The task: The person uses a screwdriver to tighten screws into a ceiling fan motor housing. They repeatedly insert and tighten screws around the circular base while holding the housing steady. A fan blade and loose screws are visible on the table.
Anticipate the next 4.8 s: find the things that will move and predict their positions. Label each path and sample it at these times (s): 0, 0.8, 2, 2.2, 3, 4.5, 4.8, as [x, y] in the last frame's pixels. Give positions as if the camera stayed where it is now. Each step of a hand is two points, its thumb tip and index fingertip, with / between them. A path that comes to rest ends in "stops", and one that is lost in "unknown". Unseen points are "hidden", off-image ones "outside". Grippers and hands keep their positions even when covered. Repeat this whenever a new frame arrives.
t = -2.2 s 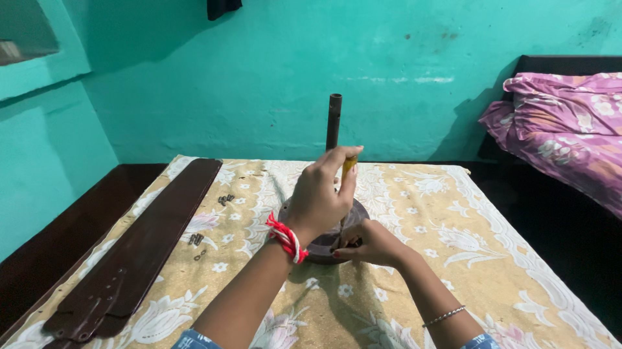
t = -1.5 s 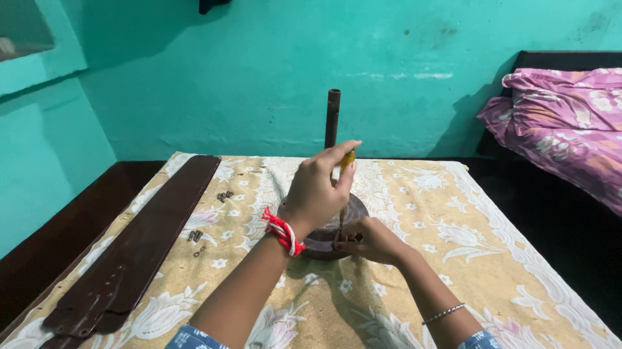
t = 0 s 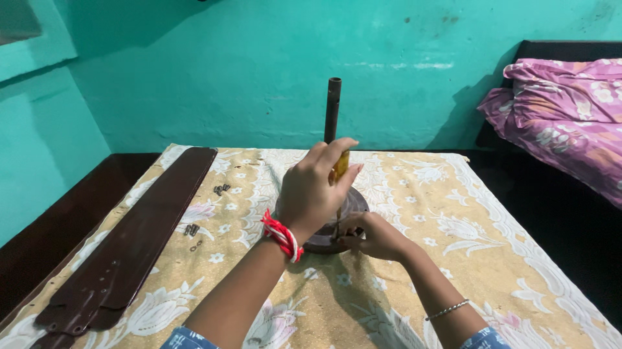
yellow-handled screwdriver: [340, 184] [320, 233] [288, 331] stops
small dark screw: [336, 237] hidden [251, 223] [225, 231] [225, 199] hidden hidden
left hand: [359, 166]/[353, 141] [308, 188]/[300, 182] [224, 229]/[220, 228] [195, 244]/[189, 243] [204, 220]/[200, 224] stops
right hand: [344, 243]/[339, 238] [339, 234]/[331, 229] [255, 223]/[256, 220] [229, 231]/[226, 228] [229, 201]/[229, 196] [232, 206]/[237, 188] [232, 204]/[235, 199]

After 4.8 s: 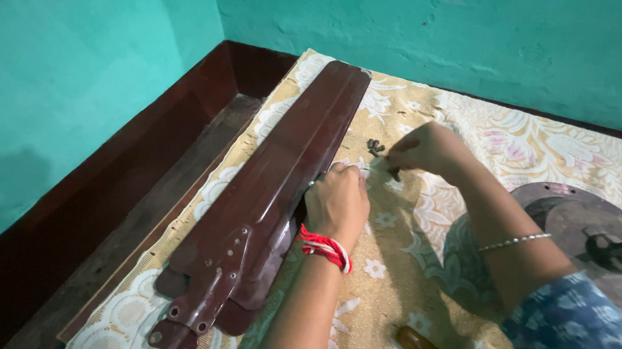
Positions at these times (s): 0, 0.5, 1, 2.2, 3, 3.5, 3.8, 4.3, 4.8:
ceiling fan motor housing with downrod: [581, 247] [581, 247] [581, 247] [581, 247] [581, 247] [581, 247] [544, 244] [537, 237] [548, 240]
left hand: [361, 178]/[354, 181] [361, 179]/[354, 179] [360, 180]/[354, 182] [334, 152]/[333, 152] [341, 160]/[338, 158] [399, 196]/[386, 199] [396, 199]/[381, 186] [470, 163]/[408, 189] outside
right hand: [394, 162]/[395, 153] [385, 161]/[390, 149] [376, 156]/[386, 147] [355, 194]/[341, 186] [348, 226]/[339, 210] outside outside outside/[613, 224] outside/[616, 217]

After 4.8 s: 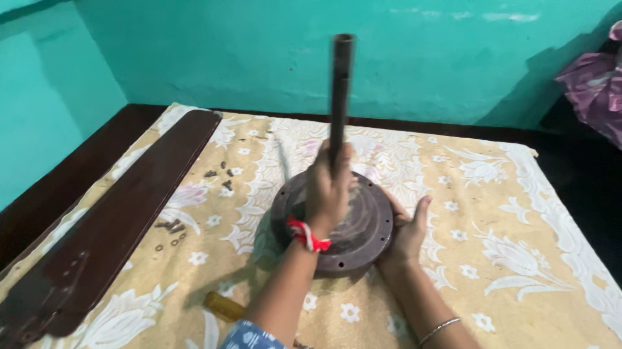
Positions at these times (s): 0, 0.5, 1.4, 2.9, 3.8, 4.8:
left hand: [347, 146]/[350, 154] [304, 135]/[319, 150] [275, 118]/[293, 137] [296, 180]/[297, 171] [288, 173]/[298, 174] [282, 181]/[300, 179]
right hand: [428, 198]/[372, 188] [393, 202]/[378, 189] [381, 214]/[383, 172] [408, 202]/[387, 188] [443, 189]/[401, 183] [426, 210]/[394, 191]

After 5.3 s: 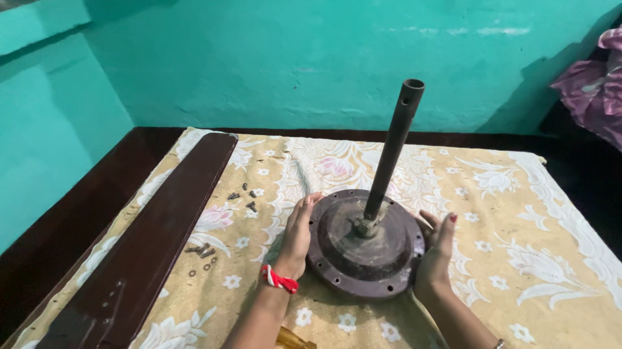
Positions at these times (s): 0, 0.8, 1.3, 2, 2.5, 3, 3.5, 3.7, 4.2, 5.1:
yellow-handled screwdriver: [299, 342] [299, 342] [299, 342] [299, 342] [299, 342] outside [229, 281] [226, 284] [243, 283] [244, 278]
left hand: [307, 201]/[320, 198] [306, 200]/[315, 190] [303, 205]/[317, 201] [306, 216]/[324, 208] [305, 212]/[305, 212] outside/[294, 342] [236, 297]/[236, 280] [235, 299]/[234, 288] [239, 314]/[261, 292] [256, 293]/[253, 292]
right hand: [456, 216]/[422, 210] [436, 245]/[425, 225] [457, 232]/[419, 220] [361, 220]/[380, 194] [363, 192]/[356, 206] [365, 218]/[391, 210] [344, 260]/[333, 243] [342, 263]/[329, 244] [334, 270]/[318, 239] [384, 198]/[380, 219]

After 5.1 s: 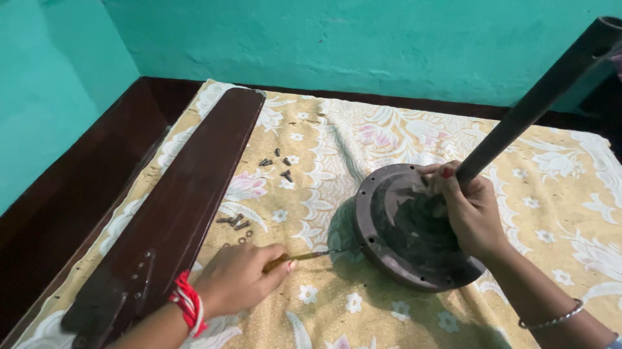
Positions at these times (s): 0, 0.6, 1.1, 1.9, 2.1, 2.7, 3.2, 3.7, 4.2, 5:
yellow-handled screwdriver: [296, 258] [303, 260] [299, 264] [303, 264] [298, 257] [311, 232] [308, 250] [308, 246] [304, 233] [299, 242]
left hand: [289, 266]/[283, 264] [288, 271]/[276, 263] [285, 278]/[273, 272] [292, 274]/[282, 261] [287, 269]/[277, 262] [284, 235]/[275, 232] [298, 258]/[288, 250] [302, 255]/[291, 252] [293, 239]/[289, 220] [288, 248]/[280, 244]
right hand: [447, 172]/[436, 194] [444, 179]/[447, 205] [422, 176]/[419, 196] [426, 176]/[417, 196] [430, 171]/[420, 195] [443, 169]/[443, 191] [457, 183]/[458, 197] [466, 175]/[467, 196] [454, 170]/[456, 189] [454, 181]/[457, 197]

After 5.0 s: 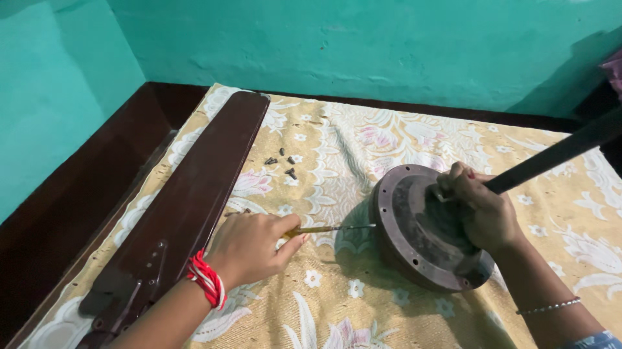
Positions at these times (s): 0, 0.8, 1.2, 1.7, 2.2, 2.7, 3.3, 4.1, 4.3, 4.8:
yellow-handled screwdriver: [311, 231] [315, 236] [314, 236] [316, 258] [316, 230] [319, 230] [309, 247] [313, 235] [305, 231] [307, 246]
ceiling fan motor housing with downrod: [434, 222] [434, 222] [437, 225] [428, 222] [433, 225] [439, 228] [430, 233] [443, 235] [440, 239] [436, 239]
left hand: [299, 239]/[291, 236] [311, 244]/[299, 241] [304, 244]/[297, 230] [309, 268]/[293, 261] [305, 241]/[290, 245] [310, 238]/[295, 238] [303, 257]/[292, 259] [307, 240]/[298, 237] [297, 240]/[286, 237] [301, 254]/[294, 250]
right hand: [458, 177]/[462, 192] [456, 179]/[463, 194] [458, 187]/[468, 207] [443, 170]/[435, 181] [494, 162]/[483, 194] [498, 164]/[488, 197] [463, 177]/[463, 204] [490, 185]/[489, 209] [479, 187]/[481, 213] [461, 192]/[471, 214]

